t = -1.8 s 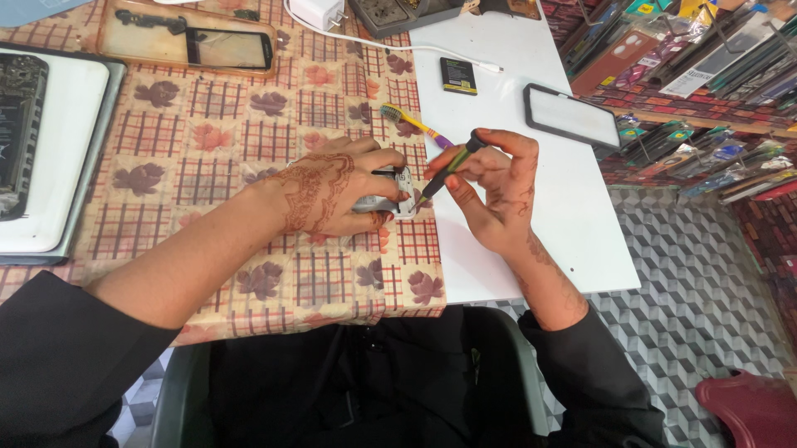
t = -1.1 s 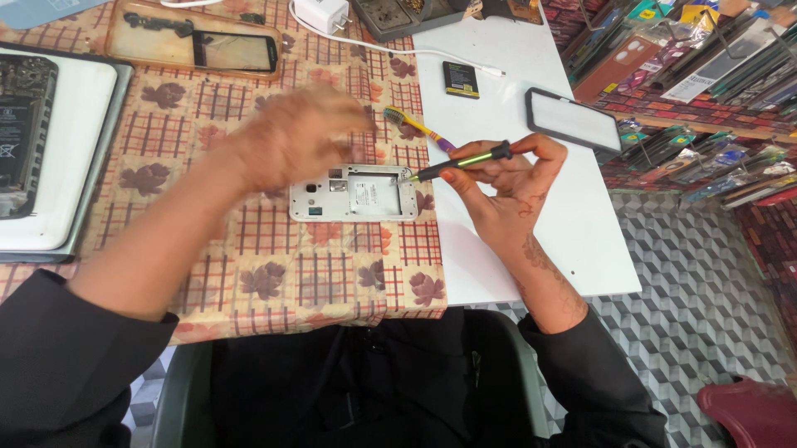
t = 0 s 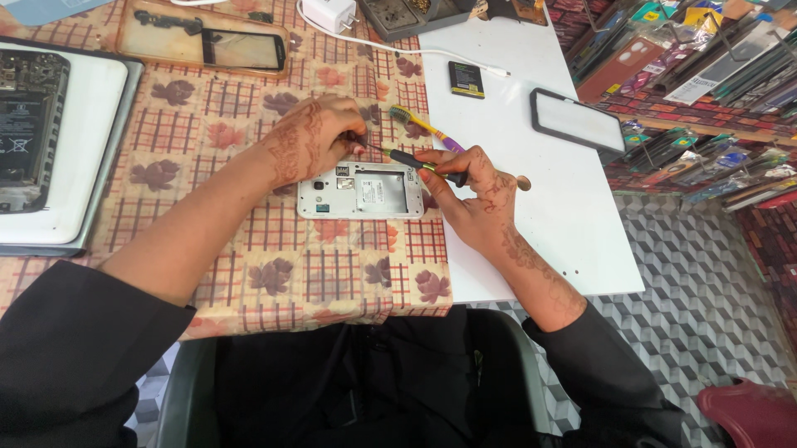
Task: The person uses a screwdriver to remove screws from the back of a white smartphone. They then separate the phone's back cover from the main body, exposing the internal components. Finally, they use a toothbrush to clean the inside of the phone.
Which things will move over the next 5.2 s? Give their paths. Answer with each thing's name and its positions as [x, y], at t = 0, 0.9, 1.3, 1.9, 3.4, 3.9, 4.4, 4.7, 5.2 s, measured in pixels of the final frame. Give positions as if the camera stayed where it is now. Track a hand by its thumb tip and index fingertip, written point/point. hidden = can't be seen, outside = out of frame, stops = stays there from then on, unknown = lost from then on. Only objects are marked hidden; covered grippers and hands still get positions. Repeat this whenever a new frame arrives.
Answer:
black and green screwdriver: [421, 164] [422, 169] [423, 168] [480, 160] [476, 166] stops
left hand: [351, 147]/[359, 135] [315, 129]/[332, 115] [313, 130]/[334, 117] [354, 231]/[389, 167] [356, 228]/[385, 175] stops
right hand: [426, 174]/[447, 173] [423, 177]/[443, 173] [423, 175]/[444, 170] [482, 154]/[520, 136] [475, 159]/[507, 142] [474, 162]/[503, 145] stops

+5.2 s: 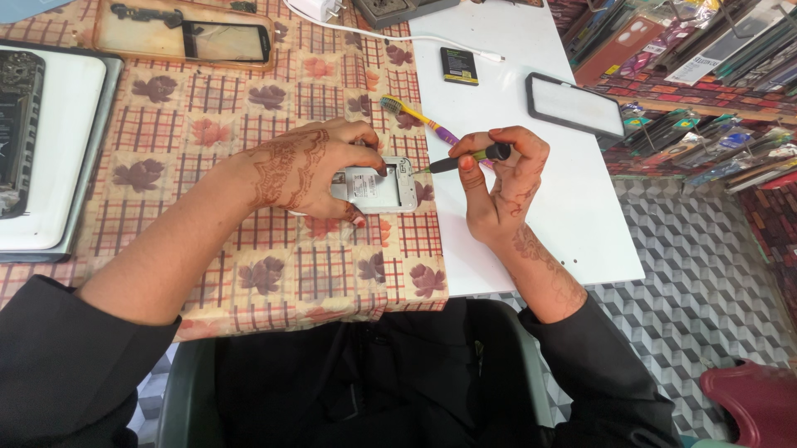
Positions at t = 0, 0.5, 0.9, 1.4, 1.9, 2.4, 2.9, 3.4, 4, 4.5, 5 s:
black and green screwdriver: [467, 159] [458, 154] [450, 145] [451, 150] [452, 142] [448, 140] [447, 143] [443, 138] [439, 116] [441, 127] [441, 129]
left hand: [350, 222]/[379, 168] [351, 224]/[379, 169] [351, 221]/[378, 170] [352, 223]/[378, 172] [351, 219]/[378, 172] [348, 218]/[378, 174] [358, 224]/[392, 179] [362, 220]/[397, 183] [370, 227]/[398, 184] stops
right hand: [464, 154]/[495, 137] [453, 154]/[483, 127] [445, 159]/[479, 127] [434, 176]/[486, 140] [443, 167]/[485, 132] [438, 155]/[473, 114] [426, 162]/[476, 112] [429, 174]/[476, 112] [439, 130]/[465, 72] [438, 138]/[467, 95] [431, 143]/[465, 91]

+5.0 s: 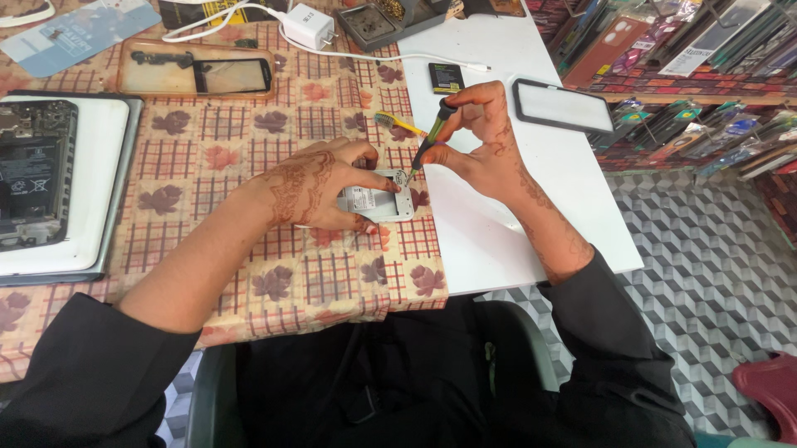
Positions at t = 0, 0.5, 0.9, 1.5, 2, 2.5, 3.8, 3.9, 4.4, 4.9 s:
black and green screwdriver: [431, 138] [431, 138] [430, 137] [423, 143] [428, 143] [429, 143] [450, 123] [459, 117] [454, 120] [448, 121]
white smartphone with open back: [352, 199] [353, 199] [353, 200] [350, 200] [351, 200] [350, 200] [346, 212] [345, 212] [323, 215] [314, 155]
left hand: [365, 237]/[392, 193] [364, 237]/[391, 192] [364, 236]/[392, 192] [361, 236]/[388, 194] [361, 235]/[388, 193] [360, 236]/[389, 193] [364, 239]/[393, 177] [364, 239]/[389, 176] [371, 199]/[355, 143] [291, 112]/[272, 104]
right hand: [424, 152]/[450, 101] [430, 150]/[457, 104] [427, 150]/[457, 101] [428, 143]/[444, 116] [433, 147]/[458, 124] [439, 133]/[460, 117] [454, 102]/[489, 82] [471, 89]/[505, 74] [460, 97]/[492, 79] [449, 104]/[485, 85]

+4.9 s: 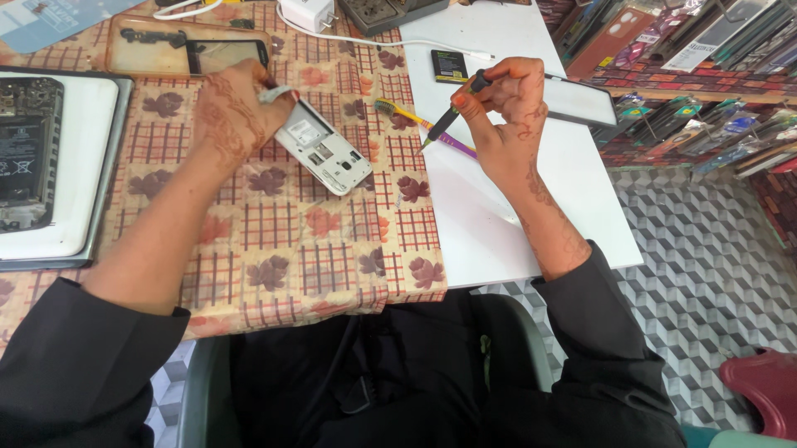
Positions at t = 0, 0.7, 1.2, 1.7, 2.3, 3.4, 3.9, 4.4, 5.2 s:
black and green screwdriver: [455, 111] [444, 119] [430, 114] [433, 116] [420, 132] [423, 134] [420, 140] [417, 152] [417, 144]
white smartphone with open back: [315, 143] [338, 183] stops
left hand: [292, 98]/[272, 89] [308, 160]/[274, 142] [331, 220]/[343, 154] [335, 216]/[333, 152] [343, 217]/[335, 148] [342, 217]/[334, 148] [343, 217]/[334, 151] [343, 215]/[337, 148] [310, 169]/[311, 142]
right hand: [455, 93]/[493, 75] [438, 118]/[472, 85] [420, 144]/[446, 74] [417, 149]/[452, 68] [408, 156]/[445, 95] [414, 159]/[440, 92] [412, 165]/[436, 97] [412, 165]/[434, 126] [412, 159]/[440, 110]

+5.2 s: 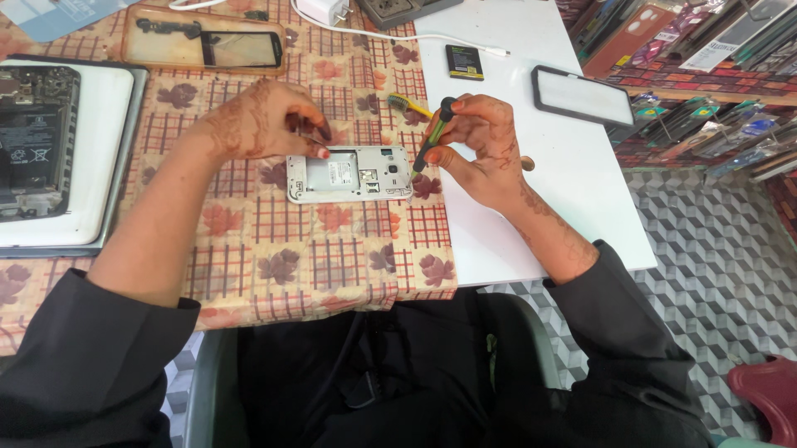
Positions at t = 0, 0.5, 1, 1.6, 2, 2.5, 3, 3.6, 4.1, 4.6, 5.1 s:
black and green screwdriver: [431, 139] [430, 134] [429, 138] [435, 138] [433, 136] [434, 131] [434, 135] [439, 132] [440, 131] [456, 115] [416, 141]
left hand: [322, 163]/[323, 136] [311, 156]/[312, 137] [312, 154]/[313, 136] [314, 155]/[313, 137] [315, 155]/[316, 137] [316, 157]/[315, 138] [316, 157]/[315, 138] [368, 174]/[372, 160] [390, 201]/[395, 180] [344, 147]/[347, 145] [319, 139]/[320, 131]
right hand: [425, 155]/[455, 104] [429, 148]/[451, 102] [428, 162]/[451, 104] [429, 154]/[460, 94] [426, 153]/[452, 92] [436, 156]/[452, 94] [430, 165]/[452, 102] [444, 152]/[460, 84] [442, 150]/[470, 86] [450, 131]/[499, 79] [420, 155]/[443, 110]

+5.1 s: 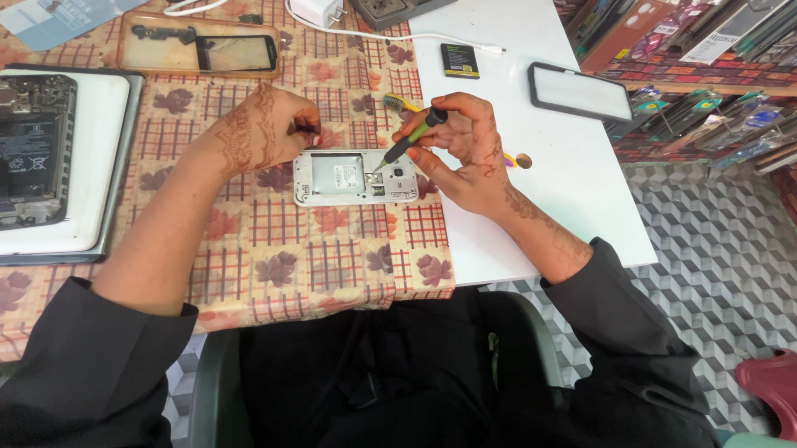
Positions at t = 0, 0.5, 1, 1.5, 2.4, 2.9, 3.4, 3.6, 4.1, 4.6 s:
black and green screwdriver: [408, 141] [421, 125] [414, 128] [407, 124] [379, 102] [383, 106] [385, 105] stops
left hand: [313, 140]/[314, 132] [283, 150]/[287, 136] [278, 167]/[274, 146] [276, 159]/[273, 135] [270, 153]/[261, 144] [275, 160]/[268, 136] [303, 151]/[299, 136] [331, 179]/[328, 144] [334, 183]/[336, 152] [331, 162]/[337, 149]
right hand: [414, 154]/[435, 109] [422, 138]/[451, 96] [417, 141]/[442, 98] [409, 136]/[434, 88] [376, 117]/[384, 55] [387, 120]/[398, 66] [382, 127]/[400, 65] [383, 118]/[402, 58] [387, 124]/[403, 53] [381, 129]/[398, 57]

